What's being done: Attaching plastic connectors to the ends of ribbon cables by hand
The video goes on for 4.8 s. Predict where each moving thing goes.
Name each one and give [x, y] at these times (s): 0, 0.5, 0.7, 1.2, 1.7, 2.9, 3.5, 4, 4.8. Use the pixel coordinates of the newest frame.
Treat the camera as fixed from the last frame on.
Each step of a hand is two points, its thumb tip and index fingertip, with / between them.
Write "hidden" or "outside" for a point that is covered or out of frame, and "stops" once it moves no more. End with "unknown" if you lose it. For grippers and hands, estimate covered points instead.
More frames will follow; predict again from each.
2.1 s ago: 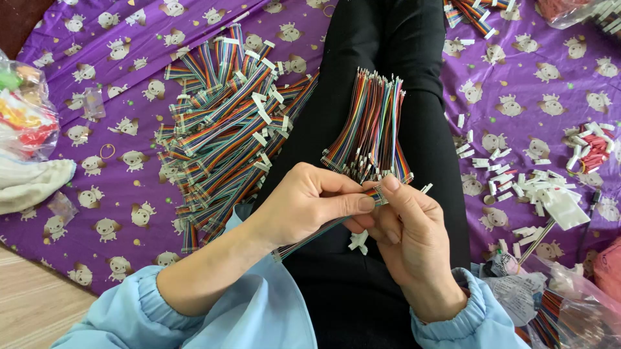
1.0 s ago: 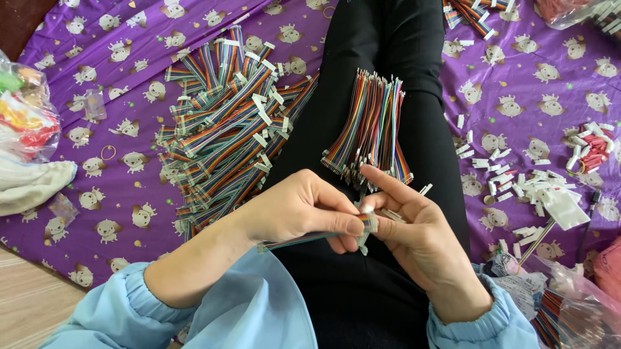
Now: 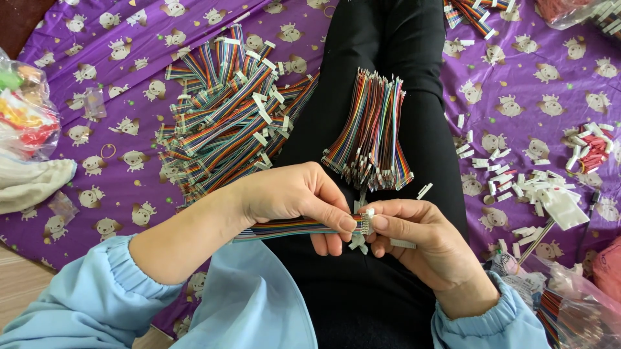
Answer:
rainbow ribbon cable: [296, 228] [298, 225] [295, 226] [291, 231] [303, 226] [315, 228] [335, 225] [344, 200] hidden
white plastic connector: [370, 216] [368, 212] [367, 213] [363, 208] [370, 213] [368, 208] [366, 206] [370, 197] hidden
handful of white connectors: [403, 243] [403, 242] [404, 239] [407, 233] [411, 226] [406, 222] [402, 222] hidden hidden
left hand: [353, 227]/[347, 238] [355, 227]/[345, 233] [352, 227]/[345, 233] [353, 223]/[343, 233] [354, 216]/[345, 229] [358, 214]/[346, 226] [358, 216]/[345, 229] [354, 205]/[340, 211] [339, 156]/[349, 151]
right hand: [374, 220]/[362, 215] [373, 218]/[361, 210] [368, 218]/[357, 210] [365, 215]/[361, 208] [371, 219]/[368, 212] [370, 213]/[364, 207] [366, 210]/[362, 210] [372, 202]/[366, 200] [426, 164]/[424, 176]

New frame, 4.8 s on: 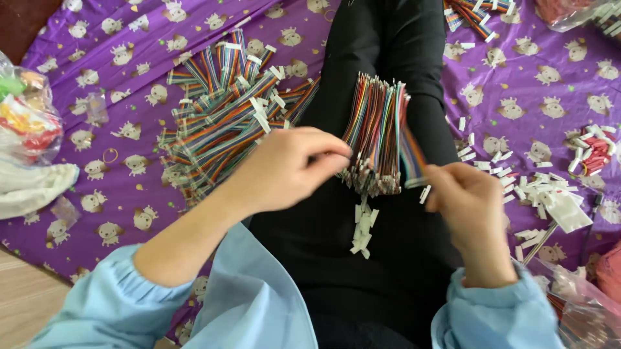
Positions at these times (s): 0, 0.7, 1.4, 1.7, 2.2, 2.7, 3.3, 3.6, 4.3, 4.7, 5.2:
rainbow ribbon cable: [410, 153] [401, 106] [390, 118] [385, 129] [371, 156] [360, 226] [356, 231] [356, 233] [351, 224] [354, 226] [354, 233]
left hand: [341, 162]/[351, 156] [408, 168]/[384, 176] [410, 155]/[413, 159] [404, 146]/[407, 153] [380, 88]/[396, 96] [419, 200]/[405, 216] [412, 202]/[400, 219] [410, 201]/[404, 219] [400, 188]/[386, 205] [401, 189]/[386, 209] [403, 201]/[385, 220]
right hand: [427, 168]/[425, 180] [402, 195]/[396, 221] [379, 196]/[377, 229] [374, 211]/[374, 232] [366, 225]/[356, 237] [424, 169]/[410, 174] [420, 175]/[399, 175] [416, 175]/[395, 175] [412, 177]/[409, 172] [417, 181]/[406, 176] [415, 176]/[390, 175]

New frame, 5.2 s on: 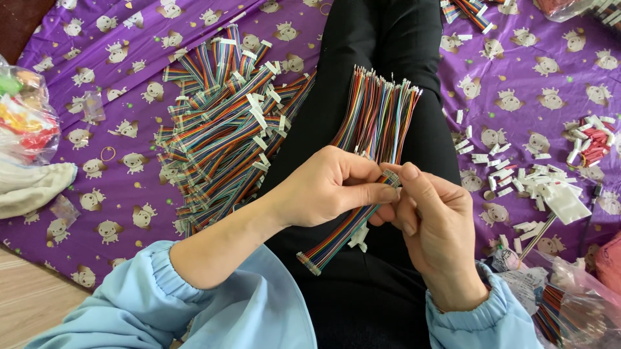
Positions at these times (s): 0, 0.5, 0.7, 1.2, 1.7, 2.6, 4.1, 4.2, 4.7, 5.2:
rainbow ribbon cable: [347, 227] [331, 208] [322, 208] [323, 223] [326, 227] [309, 216] stops
white plastic connector: hidden hidden [385, 175] [381, 187] [376, 199] [384, 207] [380, 207] [379, 206] [374, 205] [369, 204]
left hand: [395, 194]/[378, 214] [381, 183]/[379, 193] [373, 185]/[376, 194] [373, 215]/[374, 223] [378, 224]/[377, 231] [367, 219]/[361, 229] [370, 220]/[361, 225] [367, 217]/[359, 226] [353, 214]/[342, 230] [357, 213]/[337, 225]
right hand: [408, 169]/[383, 168] [421, 167]/[402, 154] [405, 197]/[390, 165] [380, 209]/[357, 197] [384, 210]/[371, 201] [388, 212]/[378, 205] [384, 212]/[376, 211] [381, 214]/[375, 210] [375, 210]/[372, 204] [367, 210]/[365, 203]

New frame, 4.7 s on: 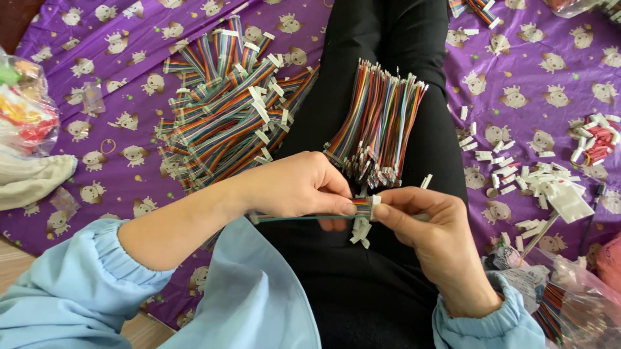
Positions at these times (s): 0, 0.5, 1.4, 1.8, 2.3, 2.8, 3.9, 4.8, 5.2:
rainbow ribbon cable: [310, 216] [307, 214] [346, 151] hidden hidden hidden hidden hidden hidden
rainbow ribbon cable: hidden hidden hidden hidden [419, 101] [370, 133] [353, 209] [347, 203] [340, 203]
white plastic connector: [376, 203] [371, 202] [356, 151] hidden hidden hidden hidden hidden hidden
left hand: [354, 212]/[343, 228] [358, 211]/[338, 223] [345, 162]/[345, 165] [340, 140]/[351, 133] [404, 174]/[418, 173] [387, 126]/[397, 138] [401, 184]/[400, 196] [392, 182]/[401, 177] [386, 184]/[390, 185]
right hand: [377, 208]/[374, 202] [369, 208]/[366, 200] [402, 173]/[401, 167] [393, 164]/[397, 170] [396, 187]/[382, 195] [374, 204]/[365, 208] [416, 156]/[388, 157] [411, 163]/[405, 184] [418, 158]/[389, 166]

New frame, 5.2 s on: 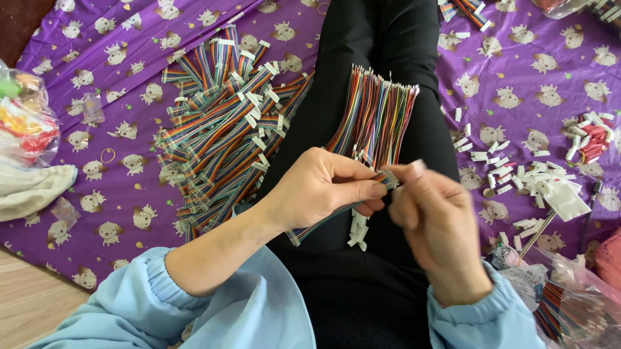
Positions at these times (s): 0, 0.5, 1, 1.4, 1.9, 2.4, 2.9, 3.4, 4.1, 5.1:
rainbow ribbon cable: [338, 210] [336, 206] [341, 230] [324, 216] [327, 214] [336, 225] [315, 226] [309, 220] [304, 221] [295, 218]
white plastic connector: hidden [411, 182] [384, 177] [395, 150] [394, 173] [383, 199] [379, 207] [378, 208] [374, 213] [369, 211]
handful of white connectors: hidden hidden hidden hidden [432, 181] hidden hidden hidden [412, 214] [410, 216]
left hand: [382, 191]/[387, 191] [380, 187]/[381, 191] [389, 223]/[392, 222] [369, 211]/[370, 214] [373, 209]/[373, 210] [380, 228]/[383, 226] [368, 227]/[362, 236] [363, 224]/[359, 232] [357, 230]/[348, 235] [354, 225]/[343, 231]
right hand: [414, 165]/[386, 172] [411, 190]/[416, 178] [400, 208]/[393, 204] [400, 171]/[399, 159] [394, 184]/[398, 169] [380, 205]/[368, 191] [384, 208]/[376, 205] [387, 214]/[372, 208] [381, 219]/[370, 211] [371, 214]/[363, 210]

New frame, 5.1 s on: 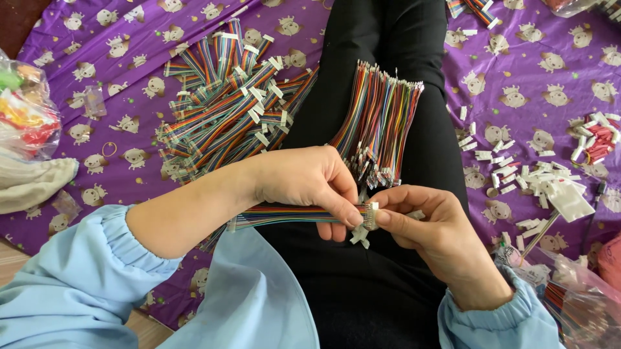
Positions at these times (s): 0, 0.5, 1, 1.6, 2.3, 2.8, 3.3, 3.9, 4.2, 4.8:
rainbow ribbon cable: [299, 215] [298, 217] [273, 226] [335, 223] [341, 200] [340, 197] [343, 197] hidden hidden hidden
rainbow ribbon cable: hidden hidden hidden hidden hidden hidden hidden hidden [416, 124] [394, 120]
white plastic connector: [374, 209] [372, 218] [367, 207] [366, 215] [368, 201] [371, 197] [366, 198] hidden hidden hidden
handful of white connectors: [415, 215] [414, 218] [407, 219] [405, 224] [405, 217] [408, 216] [406, 216] hidden hidden hidden
left hand: [360, 224]/[348, 229] [358, 227]/[349, 231] [361, 222]/[351, 231] [354, 221]/[339, 233] [362, 211]/[344, 217] [357, 206]/[334, 210] [354, 207]/[340, 214] [343, 160]/[352, 155] [374, 179]/[383, 179] [392, 184]/[371, 192]
right hand: [375, 213]/[367, 208] [370, 222]/[365, 218] [367, 214]/[364, 210] [362, 222]/[360, 216] [368, 207]/[364, 204] [372, 201]/[369, 197] [369, 204]/[364, 200] [388, 169]/[392, 170] [427, 174]/[417, 174] [384, 197]/[381, 226]

